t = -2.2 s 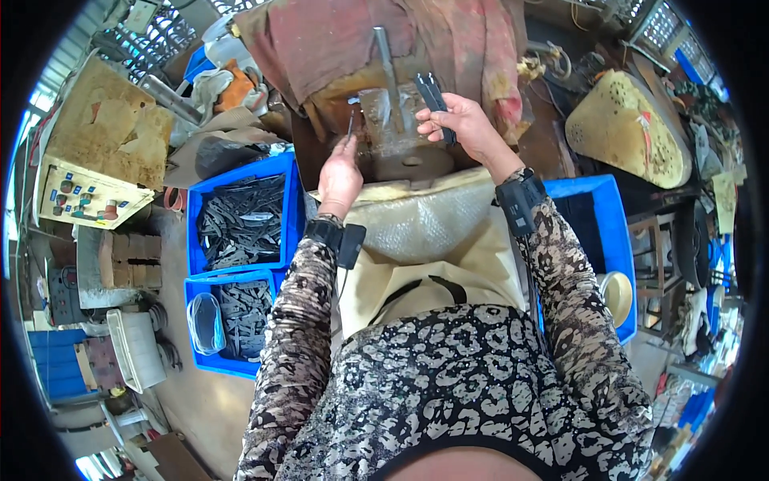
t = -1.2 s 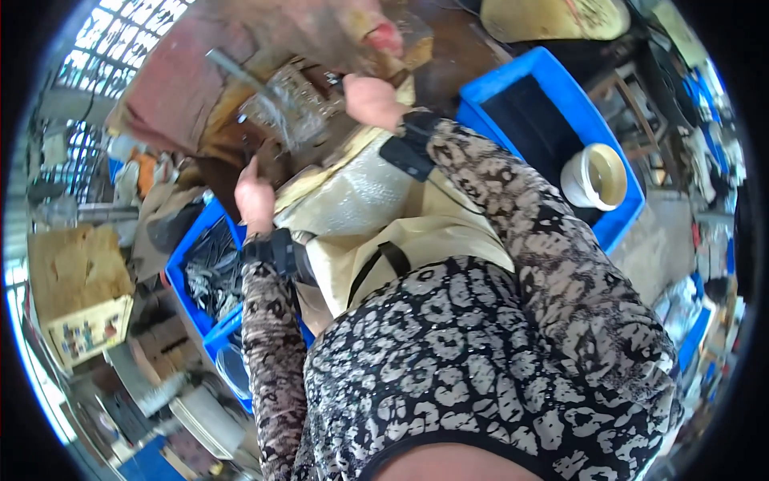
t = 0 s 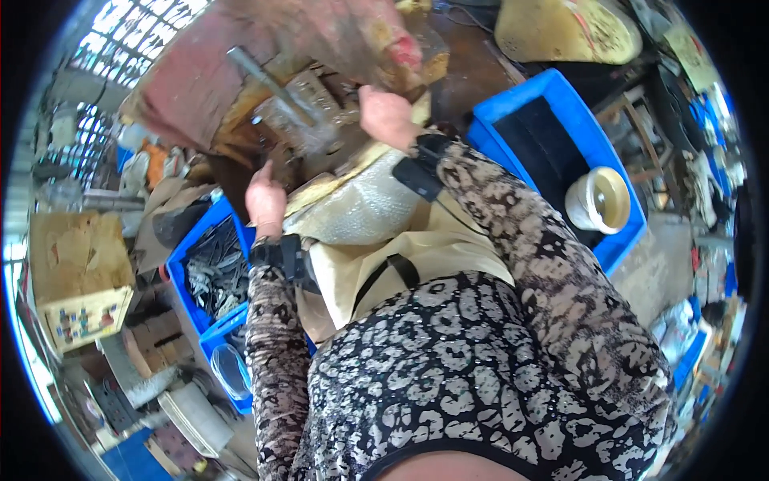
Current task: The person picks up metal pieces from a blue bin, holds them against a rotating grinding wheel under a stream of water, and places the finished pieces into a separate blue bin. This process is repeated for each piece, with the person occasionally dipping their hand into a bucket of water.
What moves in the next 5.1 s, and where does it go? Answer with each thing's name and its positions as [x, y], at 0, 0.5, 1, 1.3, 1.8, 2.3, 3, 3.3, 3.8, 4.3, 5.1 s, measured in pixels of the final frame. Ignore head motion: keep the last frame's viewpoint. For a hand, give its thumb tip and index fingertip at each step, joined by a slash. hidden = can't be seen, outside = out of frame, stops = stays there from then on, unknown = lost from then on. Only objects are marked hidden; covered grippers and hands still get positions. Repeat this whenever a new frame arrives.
bunch of dark metal blades: hidden [357, 94] [357, 93] [356, 92] [226, 36] [222, 42] [213, 45] [212, 47] [215, 46] [222, 58] [236, 78]
metal grinding jig with lever handle: [286, 99] [286, 99] [286, 99] [286, 99] [277, 103] [279, 101] [268, 110] [263, 112] [262, 115] [256, 125] [246, 144]
right hand: [369, 106]/[370, 102] [372, 106]/[375, 103] [373, 105]/[376, 102] [372, 103]/[376, 101] [229, 48]/[242, 32] [228, 49]/[238, 40] [222, 53]/[231, 42] stops

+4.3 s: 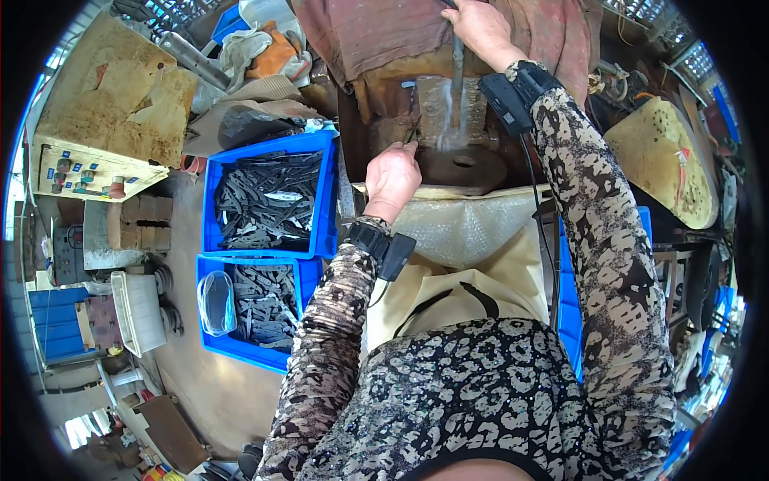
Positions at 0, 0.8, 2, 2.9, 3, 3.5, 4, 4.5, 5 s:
bunch of dark metal blades: [445, 18] [448, 44] [499, 150] [503, 170] [502, 172] [482, 210] [464, 247] [470, 248] [490, 12]
flat metal blade: [415, 130] [402, 125] [449, 118] [473, 129] [474, 126] [410, 115] [426, 137] [419, 142] hidden
flat metal blade: hidden hidden [461, 112] [479, 180] [479, 183] hidden hidden hidden hidden
metal grinding jig with lever handle: [455, 99] [458, 112] [523, 208] [523, 208] [523, 208] [523, 208] [465, 188] [446, 191] [468, 98]
left hand: [412, 159]/[414, 147] [396, 151]/[402, 139] [445, 152]/[435, 156] [461, 151]/[463, 154] [463, 153]/[466, 154] [387, 136]/[402, 119] [389, 147]/[413, 137] [382, 157]/[398, 141] [318, 242]/[322, 227]

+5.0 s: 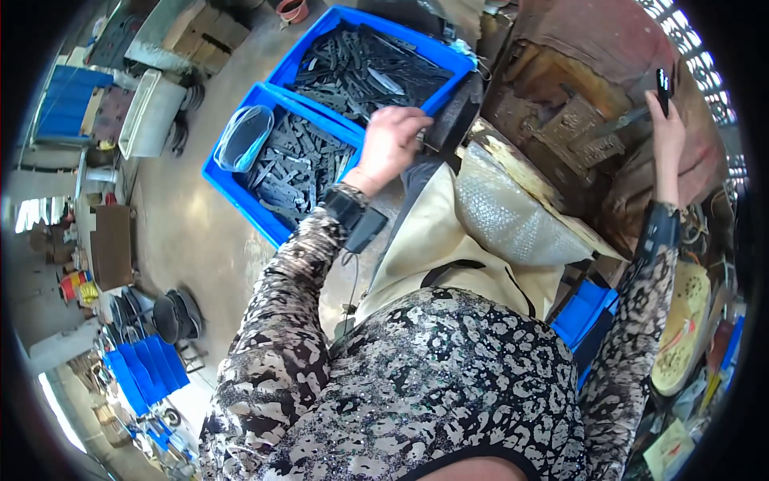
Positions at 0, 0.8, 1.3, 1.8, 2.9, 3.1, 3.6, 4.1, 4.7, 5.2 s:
bunch of dark metal blades: [663, 93] [652, 117] [605, 179] [605, 191] [591, 164] [590, 165] [590, 167] [590, 165] [626, 134] [658, 103]
flat metal blade: hidden hidden hidden [345, 104] [546, 102] [542, 100] [541, 105] stops
metal grinding jig with lever handle: [607, 127] [593, 118] [593, 118] [593, 118] [593, 118] [593, 118] [593, 118] [593, 118] [593, 118] [601, 113]
left hand: [411, 134]/[427, 124] [295, 188]/[297, 184] [313, 191]/[310, 191] [345, 104]/[352, 108] [523, 109]/[549, 110] [517, 115]/[534, 112] [520, 117]/[530, 115] [522, 116]/[530, 115] [520, 117]/[531, 115] [527, 119]/[531, 119]
right hand: [649, 93]/[653, 93] [642, 126]/[647, 123] [597, 189]/[598, 189] [596, 193]/[594, 190] [588, 177]/[590, 180] stops

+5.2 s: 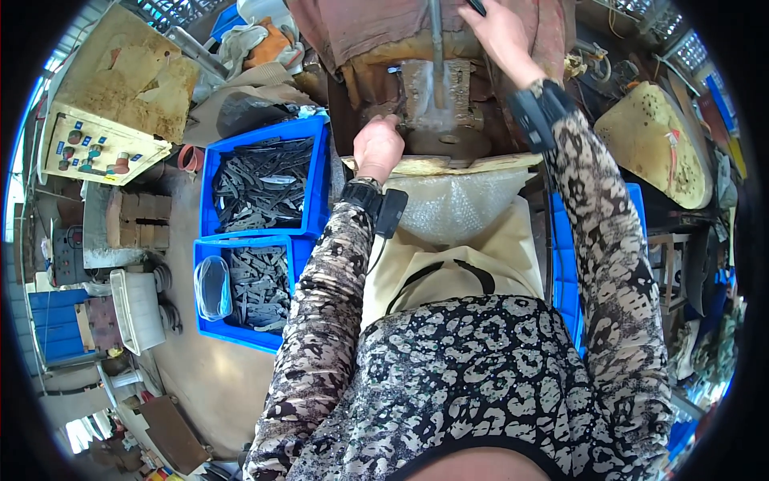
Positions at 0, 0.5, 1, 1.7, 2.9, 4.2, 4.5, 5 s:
bunch of dark metal blades: [477, 6] outside outside hidden [465, 178] [489, 127] [474, 117] [467, 122]
flat metal blade: hidden hidden hidden hidden hidden [402, 92] [427, 100] hidden
flat metal blade: [395, 108] [404, 110] [406, 111] [408, 111] [418, 104] hidden hidden [436, 120]
metal grinding jig with lever handle: [439, 67] [440, 69] [444, 69] [445, 66] [462, 137] [461, 171] stops
left hand: [394, 126]/[398, 122] [397, 133]/[401, 126] [399, 134]/[404, 130] [399, 134]/[404, 130] [397, 110]/[397, 101] [400, 129]/[406, 126] [416, 143]/[423, 135] [428, 147]/[433, 141]
right hand: [461, 6]/[477, 9] outside outside outside [461, 182]/[470, 169] [484, 129]/[474, 122] [465, 114]/[458, 104] [459, 119]/[453, 109]

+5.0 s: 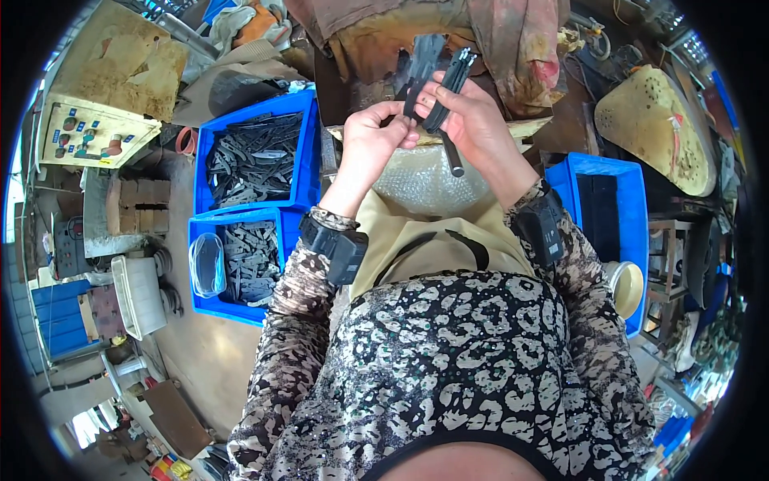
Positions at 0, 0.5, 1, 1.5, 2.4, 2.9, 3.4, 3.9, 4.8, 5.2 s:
bunch of dark metal blades: [449, 90] [465, 92] [461, 98] [456, 118] [443, 185] [433, 189] [448, 161] outside [433, 26] [458, 73]
flat metal blade: [416, 90] [405, 80] [392, 95] [384, 80] [413, 80] [411, 87] [392, 81] hidden hidden hidden
metal grinding jig with lever handle: [449, 147] [449, 147] [449, 147] [449, 147] [430, 122] [427, 124] [429, 117] [426, 48] [428, 35] [428, 35]
left hand: [409, 119]/[414, 113] [410, 128]/[409, 94] [379, 114]/[390, 84] [381, 106]/[389, 75] [383, 89]/[402, 79] [382, 91]/[402, 85] [366, 89]/[381, 77] [371, 108]/[375, 102] [372, 97]/[375, 96] [363, 100]/[366, 98]
right hand: [440, 87]/[433, 78] [460, 90]/[450, 80] [460, 99]/[444, 92] [454, 137]/[445, 134] [438, 197]/[439, 177] [436, 198]/[436, 182] [432, 162]/[436, 144] outside [427, 40]/[432, 50] [461, 88]/[458, 90]

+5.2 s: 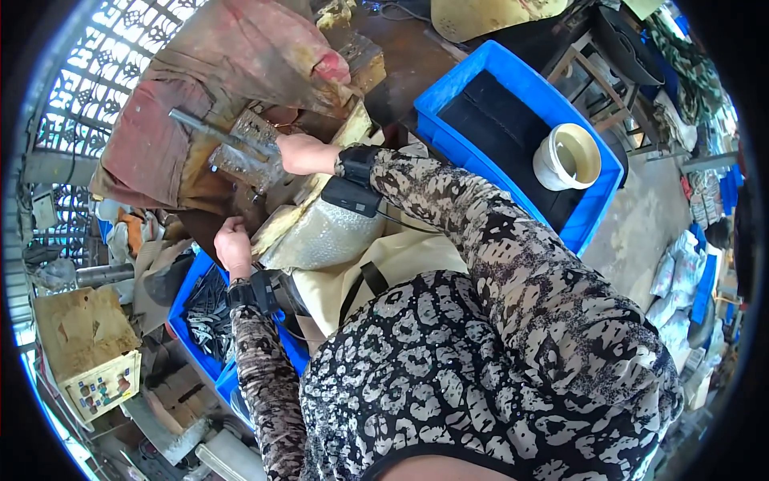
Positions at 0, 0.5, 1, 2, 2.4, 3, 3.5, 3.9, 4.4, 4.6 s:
bunch of dark metal blades: [275, 147] [260, 159] [374, 78] hidden hidden [574, 155] [577, 156] [572, 160] [561, 159] [544, 118]
left hand: [240, 225]/[242, 220] [251, 169]/[259, 154] [364, 76]/[370, 67] unknown
right hand: [287, 157]/[288, 157] [273, 174]/[267, 174] [395, 98]/[393, 104] [506, 162]/[503, 162] [558, 134]/[559, 136] [578, 154]/[577, 161] [576, 173]/[574, 173] [563, 183]/[563, 184] [546, 171]/[547, 172] [537, 120]/[533, 128]

